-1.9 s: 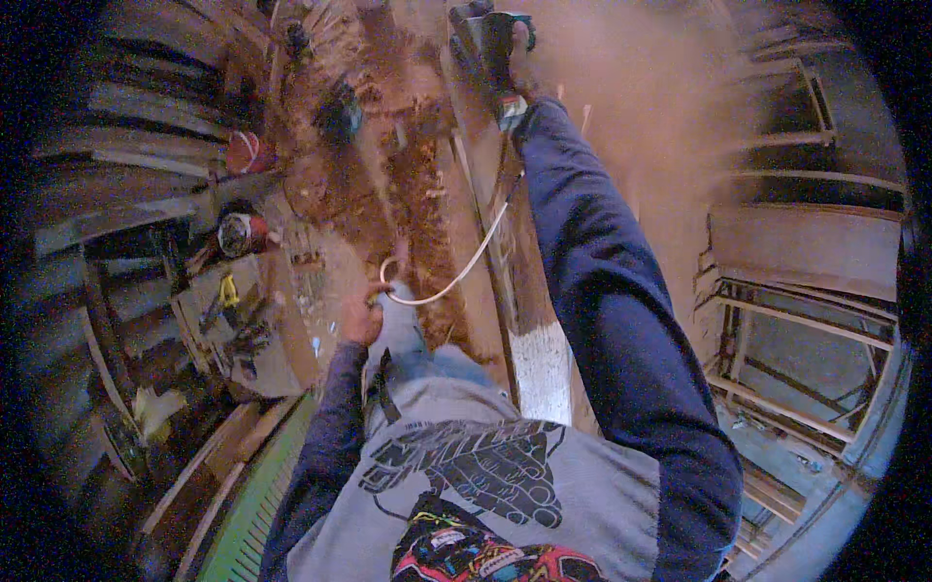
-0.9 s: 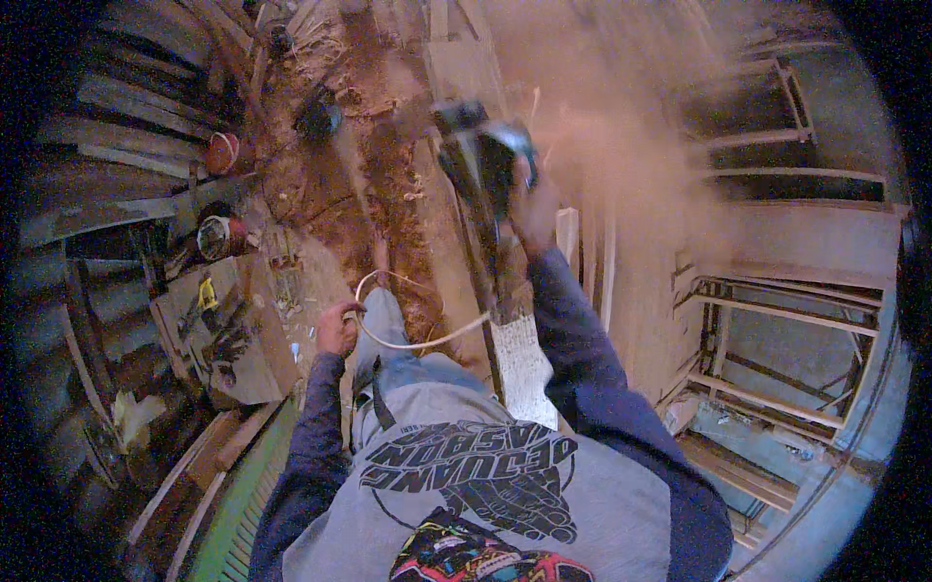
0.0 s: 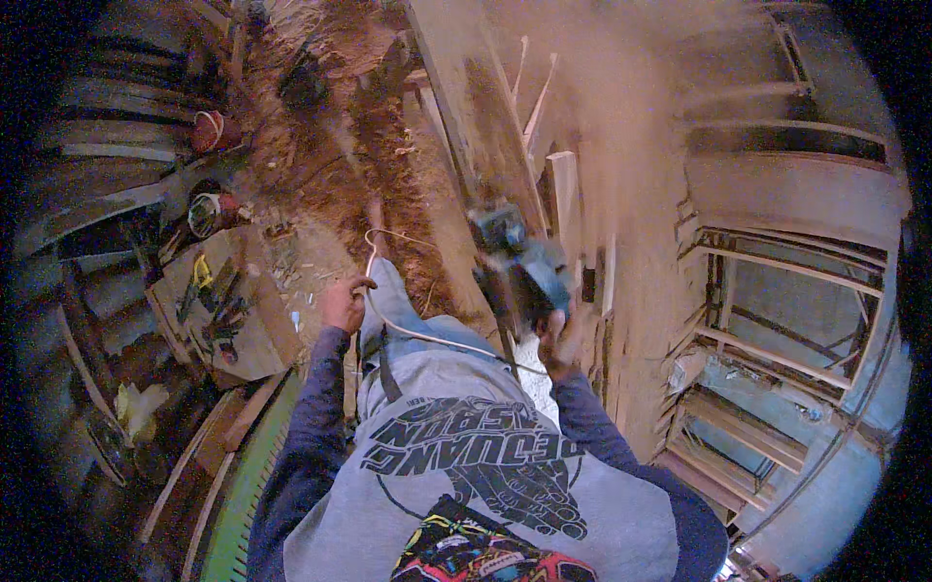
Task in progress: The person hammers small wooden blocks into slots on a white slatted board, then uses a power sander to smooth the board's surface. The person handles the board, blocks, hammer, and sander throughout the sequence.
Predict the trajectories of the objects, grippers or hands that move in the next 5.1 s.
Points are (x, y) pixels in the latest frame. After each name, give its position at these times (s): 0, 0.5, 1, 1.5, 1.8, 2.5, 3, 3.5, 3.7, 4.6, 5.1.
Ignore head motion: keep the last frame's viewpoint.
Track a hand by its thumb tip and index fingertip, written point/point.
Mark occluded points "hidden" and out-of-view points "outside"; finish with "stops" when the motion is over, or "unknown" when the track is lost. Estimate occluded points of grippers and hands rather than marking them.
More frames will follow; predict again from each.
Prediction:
black and teal power sander: (518, 271) (462, 97) outside (545, 269) (535, 219) (468, 10) (558, 284) (504, 94) (456, 0) (541, 277) (456, 8)
white power cord: (418, 336) (411, 308) (417, 237) (438, 328) (424, 321) (428, 228) (450, 326) (424, 289) (419, 236) (446, 338) (421, 231)
left hand: (356, 298)/(371, 285) (339, 296)/(350, 278) (335, 260)/(342, 235) (366, 300)/(384, 282) (358, 300)/(373, 282) (341, 243)/(353, 220) (383, 298)/(400, 283) (346, 275)/(358, 256) (341, 257)/(351, 236) (374, 313)/(390, 296) (339, 278)/(350, 258)
right hand: (552, 300)/(552, 282) (500, 97)/(503, 90) outside (576, 308)/(588, 289) (574, 249)/(577, 234) outside (592, 318)/(592, 297) (542, 100)/(545, 98) outside (578, 317)/(584, 298) outside/(495, 0)

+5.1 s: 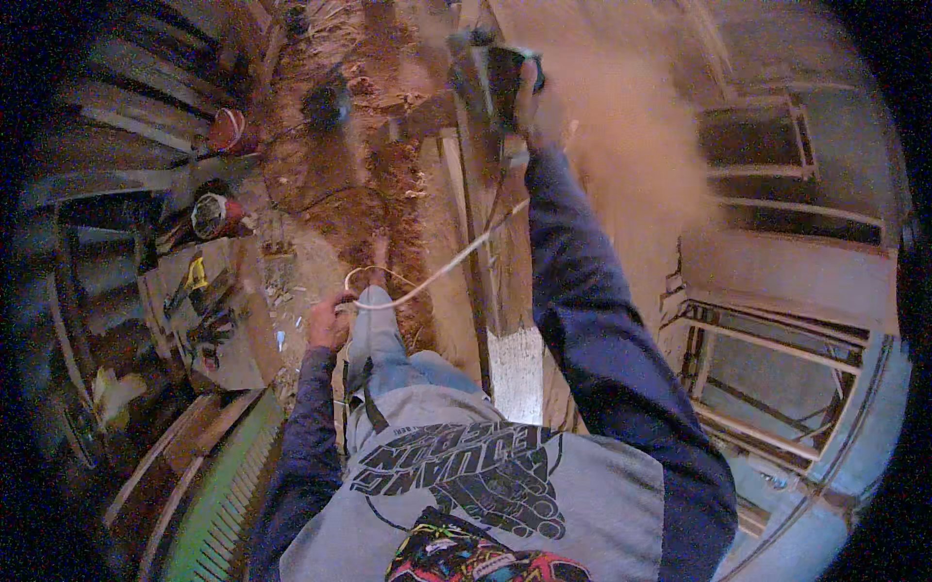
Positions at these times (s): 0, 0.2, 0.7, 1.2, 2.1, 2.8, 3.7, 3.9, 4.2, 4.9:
black and teal power sander: (495, 84) (486, 41) (516, 322) (501, 224) (507, 223) (503, 234) (526, 184) (542, 322) (543, 344) (512, 65)
white power cord: (422, 287) (423, 259) (416, 392) (429, 348) (429, 348) (429, 348) (429, 348) (429, 348) (429, 348) (491, 343)
left hand: (339, 316)/(352, 299) (350, 301)/(359, 283) (351, 346)/(362, 333) (442, 564)/(492, 574) outside outside outside outside outside (474, 334)/(472, 308)
right hand: (528, 66)/(532, 81) (514, 20)/(519, 35) (548, 351)/(547, 331) (539, 238)/(540, 230) (536, 247)/(549, 228) (532, 249)/(539, 237) (559, 198)/(561, 193) (566, 356)/(573, 337) (574, 376)/(584, 358) (541, 58)/(548, 68)

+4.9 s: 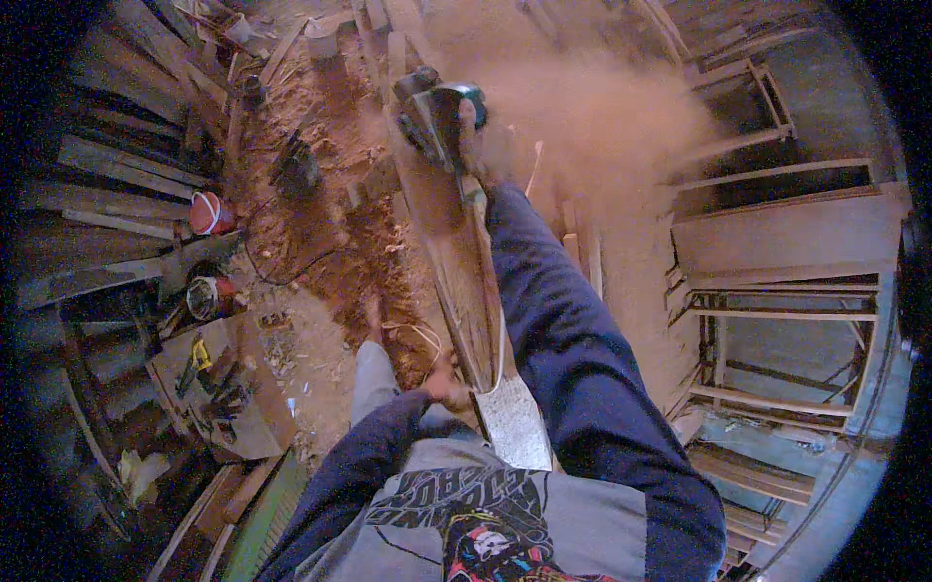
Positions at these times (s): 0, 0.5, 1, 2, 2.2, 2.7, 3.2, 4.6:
black and teal power sander: (440, 119) (445, 137) (533, 400) (445, 184) (475, 291) (496, 368) (411, 116) (418, 143)
white power cord: (484, 390) (431, 340) (437, 441) (406, 367) (420, 408) (435, 426) (405, 322) (400, 334)
left hand: (466, 383)/(461, 357) (381, 400)/(386, 400) (396, 404)/(390, 403) (346, 371)/(340, 368) (355, 391)/(349, 388) (374, 407)/(368, 400) (367, 386)/(359, 377) (351, 397)/(349, 389)
right hand: (465, 106)/(478, 110) (470, 119)/(480, 117) (564, 436)/(566, 418) (471, 150)/(476, 150) (513, 293)/(513, 273) (536, 396)/(533, 380) (431, 84)/(444, 97) (442, 115)/(456, 110)

